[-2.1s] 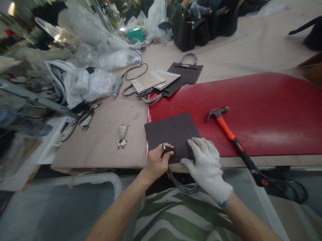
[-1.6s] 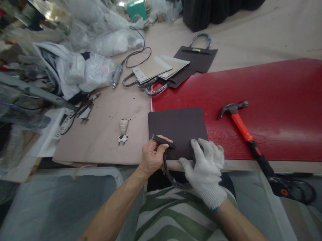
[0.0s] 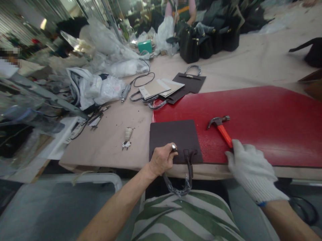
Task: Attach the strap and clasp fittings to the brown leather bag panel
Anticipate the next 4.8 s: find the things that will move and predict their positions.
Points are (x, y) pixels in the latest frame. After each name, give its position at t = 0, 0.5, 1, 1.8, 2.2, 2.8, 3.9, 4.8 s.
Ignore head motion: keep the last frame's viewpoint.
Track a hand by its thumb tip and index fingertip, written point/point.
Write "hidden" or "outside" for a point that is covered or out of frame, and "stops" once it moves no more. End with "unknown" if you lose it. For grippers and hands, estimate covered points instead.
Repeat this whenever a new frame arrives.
red-handled claw hammer: (229, 141) (257, 136) (218, 155) (222, 140) stops
flat steel pronged punch: (174, 148) (168, 149) (166, 149) (170, 146) (139, 127) hidden (139, 138) (139, 138)
thin round steel punch: hidden hidden hidden hidden hidden hidden (141, 133) (169, 145)
left hand: (175, 151)/(176, 149) (175, 151)/(177, 149) (174, 151)/(177, 149) (176, 152)/(177, 150) (141, 133)/(140, 136) (147, 138)/(147, 138) (144, 130)/(143, 133) (169, 144)/(170, 145)
right hand: (229, 150)/(235, 145) (244, 143)/(236, 145) (220, 165)/(225, 169) (185, 150)/(187, 137) (181, 153)/(181, 139) (183, 156)/(183, 138) (180, 159)/(182, 139) (180, 159)/(182, 139)

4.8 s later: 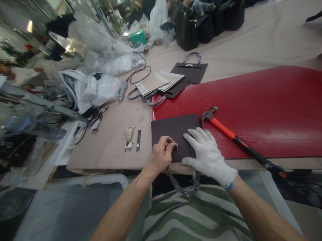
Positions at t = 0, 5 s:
thin round steel punch: (173, 144) (148, 140)
left hand: (172, 144)/(173, 144) (152, 105)/(151, 101)
right hand: (185, 157)/(185, 136) (204, 137)/(204, 127)

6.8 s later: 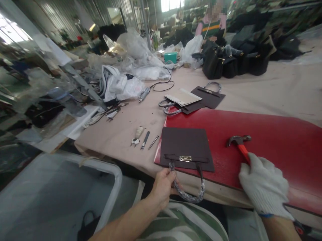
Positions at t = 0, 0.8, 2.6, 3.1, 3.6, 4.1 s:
red-handled claw hammer: (249, 159) (238, 158) stops
brown leather panel with handle and metal clasp: (186, 148) (184, 145) (184, 145) (187, 154) (190, 161) (191, 157)
tape-wrapped two-prong punch: (138, 136) (138, 136) (155, 142) (158, 151) (157, 152) (156, 154)
left hand: (179, 170)/(175, 175) (156, 158)/(157, 163) (161, 144)/(161, 144) (164, 153)/(164, 153) (163, 155)/(162, 154) (162, 158)/(163, 156)
right hand: (243, 160)/(248, 155) (183, 161)/(184, 149) (209, 188)/(204, 187) (177, 173)/(171, 181) (170, 176)/(168, 179) (172, 177)/(170, 166)

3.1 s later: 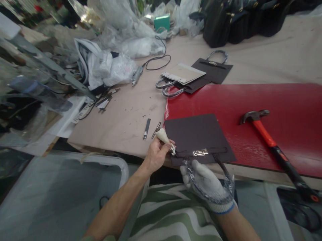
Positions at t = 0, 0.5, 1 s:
brown leather panel with handle and metal clasp: (199, 139) (204, 146) (205, 142)
left hand: (173, 141)/(171, 141) (173, 144)/(170, 142) (173, 149)/(173, 145)
right hand: (189, 160)/(182, 168) (182, 165)/(179, 167) (185, 167)/(181, 154)

